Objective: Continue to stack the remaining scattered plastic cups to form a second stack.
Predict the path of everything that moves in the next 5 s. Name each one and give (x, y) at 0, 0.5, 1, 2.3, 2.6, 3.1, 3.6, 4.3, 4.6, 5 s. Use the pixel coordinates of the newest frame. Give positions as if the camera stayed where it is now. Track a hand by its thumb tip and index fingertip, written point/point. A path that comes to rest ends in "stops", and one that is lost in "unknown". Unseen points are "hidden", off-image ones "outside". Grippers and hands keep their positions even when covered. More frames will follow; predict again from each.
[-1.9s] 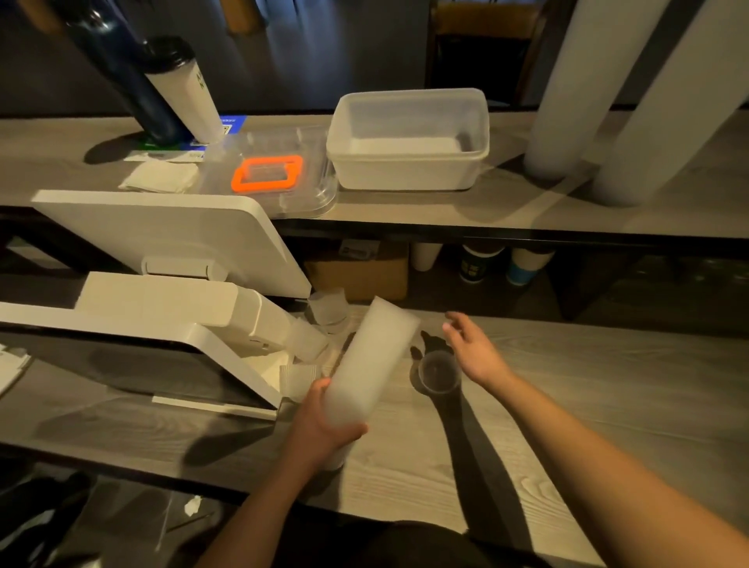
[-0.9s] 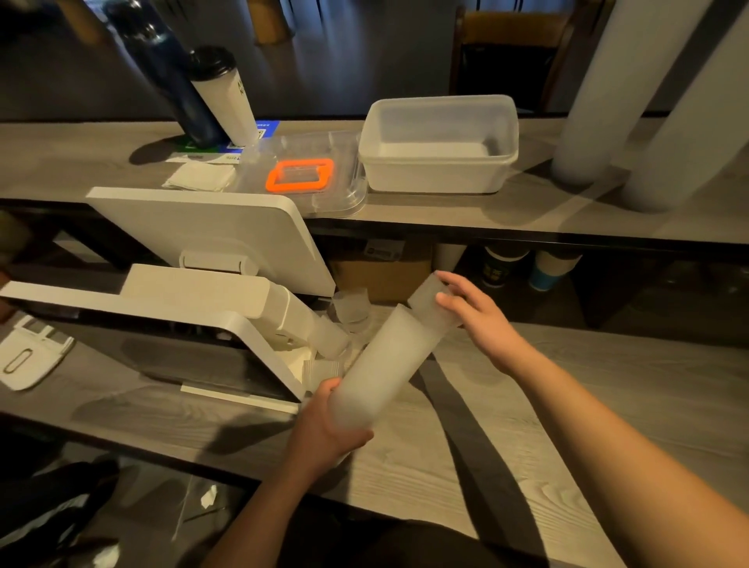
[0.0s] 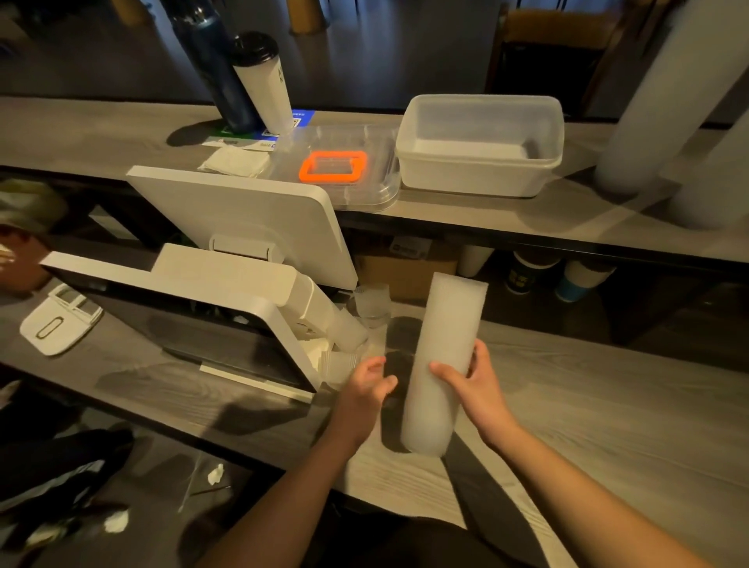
stack of ribbed translucent cups: (444, 363) (489, 366) (504, 379) (473, 413) (474, 411) (479, 408) (494, 396) (493, 420) (486, 419) (485, 417)
small clear plastic cup: (338, 368) (362, 361) (386, 355) (395, 332) (395, 339) hidden hidden hidden hidden hidden
small clear plastic cup: hidden hidden (386, 381) (386, 381) (386, 381) (386, 381) (386, 381) (391, 340) (398, 344) hidden
left hand: (397, 378)/(387, 359) (386, 362)/(353, 327) (395, 358)/(368, 346) (384, 341)/(383, 330) (388, 344)/(394, 324) (402, 332)/(416, 328) (407, 391)/(379, 343) (381, 326)/(382, 330) (390, 333)/(399, 335) (405, 341)/(405, 340)
right hand: (429, 365)/(458, 335) (474, 373)/(499, 336) (492, 391)/(501, 339) (457, 429)/(455, 368) (461, 425)/(460, 366) (463, 423)/(460, 364) (481, 401)/(484, 356) (482, 430)/(480, 379) (474, 434)/(470, 376) (470, 432)/(468, 370)

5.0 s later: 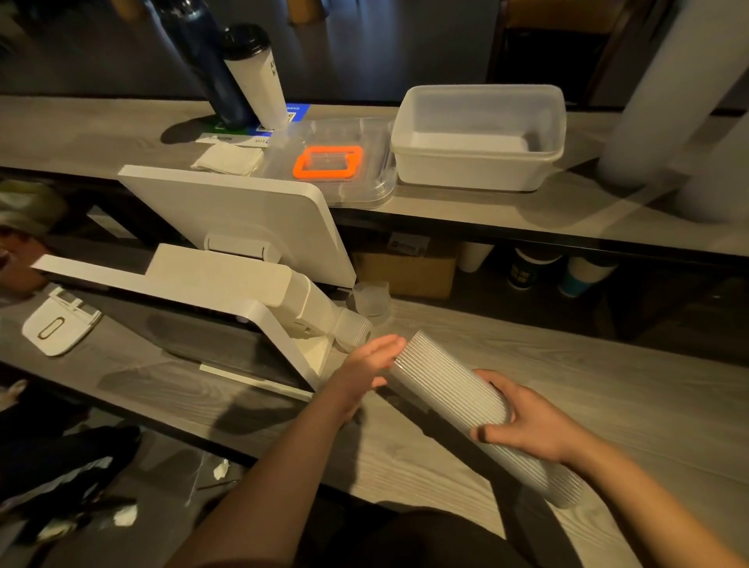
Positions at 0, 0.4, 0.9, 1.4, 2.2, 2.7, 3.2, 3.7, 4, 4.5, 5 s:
stack of ribbed translucent cups: (485, 418) (492, 400) (492, 398) (495, 412) (470, 420) (468, 408) (480, 403) (486, 396) (490, 398) (474, 408) (478, 405)
small clear plastic cup: (351, 329) (354, 326) (374, 340) (369, 331) (388, 338) hidden hidden hidden hidden hidden hidden
small clear plastic cup: hidden hidden hidden (380, 355) (380, 355) (380, 355) (380, 355) (380, 355) (386, 342) (392, 335) hidden
left hand: (402, 341)/(404, 338) (372, 337)/(339, 310) (388, 360)/(362, 332) (382, 334)/(355, 327) (400, 347)/(392, 332) (389, 328)/(391, 329) (377, 337)/(361, 330) (398, 360)/(368, 330) (379, 329)/(368, 323) (380, 320)/(395, 316) (382, 315)/(393, 315)
right hand: (469, 433)/(467, 370) (478, 415)/(486, 353) (479, 410)/(487, 351) (481, 426)/(485, 364) (459, 443)/(463, 375) (454, 432)/(460, 360) (465, 418)/(477, 354) (476, 414)/(485, 357) (479, 415)/(482, 359) (468, 432)/(467, 368) (466, 426)/(470, 361)

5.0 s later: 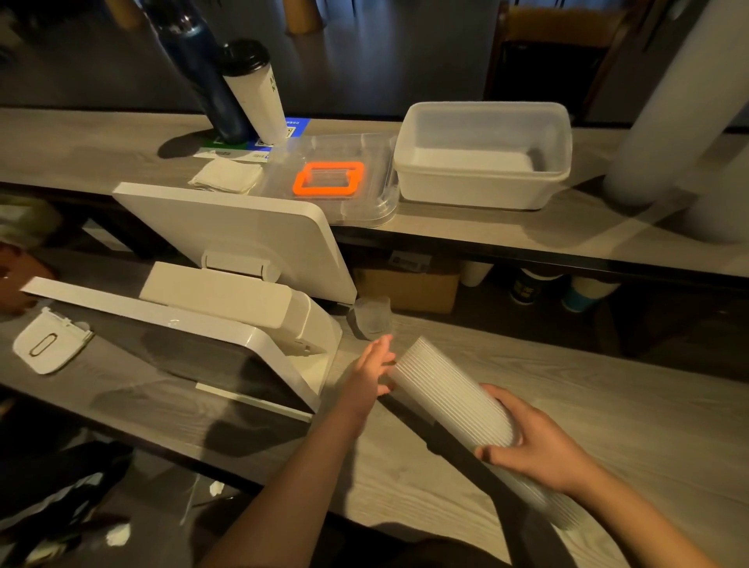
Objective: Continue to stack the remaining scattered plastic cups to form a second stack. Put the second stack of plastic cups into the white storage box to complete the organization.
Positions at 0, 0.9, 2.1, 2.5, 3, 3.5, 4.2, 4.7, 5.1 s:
stack of ribbed translucent cups: (485, 431) (507, 411) (478, 416) (484, 409) (499, 399) (516, 398) (493, 411) (465, 357) (454, 257)
small clear plastic cup: (372, 316) (374, 312) (402, 337) hidden hidden hidden hidden hidden hidden
small clear plastic cup: hidden hidden hidden hidden (409, 355) (415, 327) (424, 330) hidden hidden
left hand: (385, 336)/(395, 334) (397, 315)/(364, 310) (407, 349)/(406, 340) (400, 328)/(407, 338) (420, 371)/(389, 331) (425, 337)/(401, 309) (420, 319)/(431, 320) (449, 347)/(437, 324) (450, 287)/(436, 256)
right hand: (473, 454)/(475, 383) (498, 428)/(506, 372) (475, 450)/(480, 379) (474, 432)/(484, 367) (489, 420)/(503, 360) (505, 417)/(520, 358) (484, 434)/(491, 368) (451, 378)/(472, 318) (446, 311)/(476, 237)

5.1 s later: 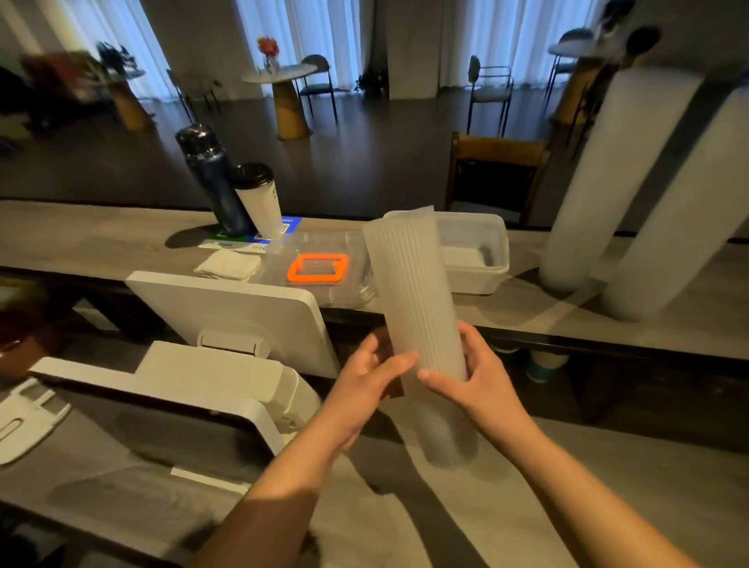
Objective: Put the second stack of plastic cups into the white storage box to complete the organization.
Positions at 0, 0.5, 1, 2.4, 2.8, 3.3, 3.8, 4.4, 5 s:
stack of ribbed translucent cups: (421, 334) (415, 145) (404, 149) (399, 165) stops
tall stack of translucent cups: (609, 182) (609, 182) (609, 182) (609, 182) (606, 183) (590, 167) (505, 109) (452, 163) (456, 157)
left hand: (420, 357)/(409, 332) (403, 166)/(396, 148) (397, 162)/(384, 142) (548, 203)/(535, 188) (582, 186)/(562, 170) (574, 179)/(559, 166) (486, 128)/(473, 126) (453, 199)/(431, 178) (484, 201)/(462, 177)
right hand: (418, 377)/(438, 317) (412, 177)/(428, 137) (398, 173)/(412, 145) (559, 226)/(601, 197) (574, 225)/(640, 205) (588, 203)/(618, 181) (504, 150)/(521, 117) (459, 188)/(465, 165) (499, 196)/(516, 172)

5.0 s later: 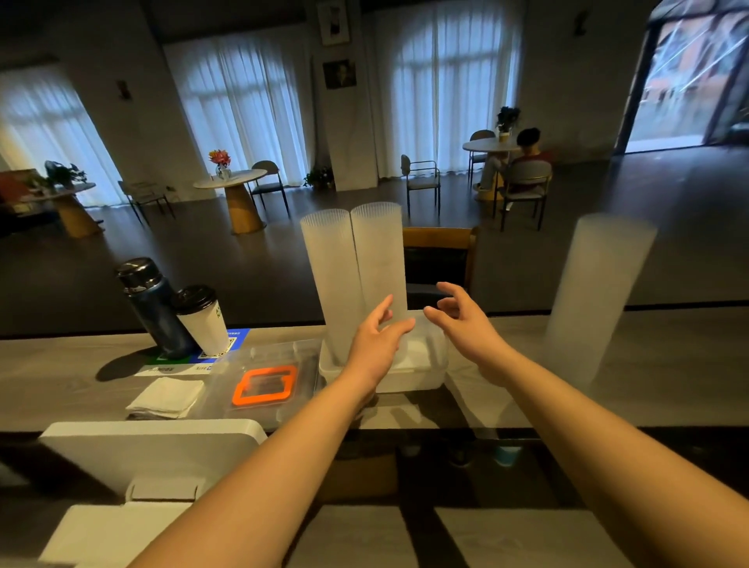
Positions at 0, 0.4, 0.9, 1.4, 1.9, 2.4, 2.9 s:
tall stack of translucent cups: (594, 299) (594, 299) (589, 311) (581, 300) (468, 240) (423, 275) (424, 294)
left hand: (412, 315)/(391, 292) (510, 316)/(499, 290) (569, 315)/(556, 306) (568, 295)/(556, 292) (448, 250)/(442, 250) (411, 284)/(402, 285) (407, 307)/(401, 306)
right hand: (426, 307)/(438, 281) (514, 335)/(523, 307) (619, 327)/(627, 318) (604, 310)/(593, 301) (487, 259)/(477, 246) (442, 283)/(433, 275) (434, 308)/(432, 299)

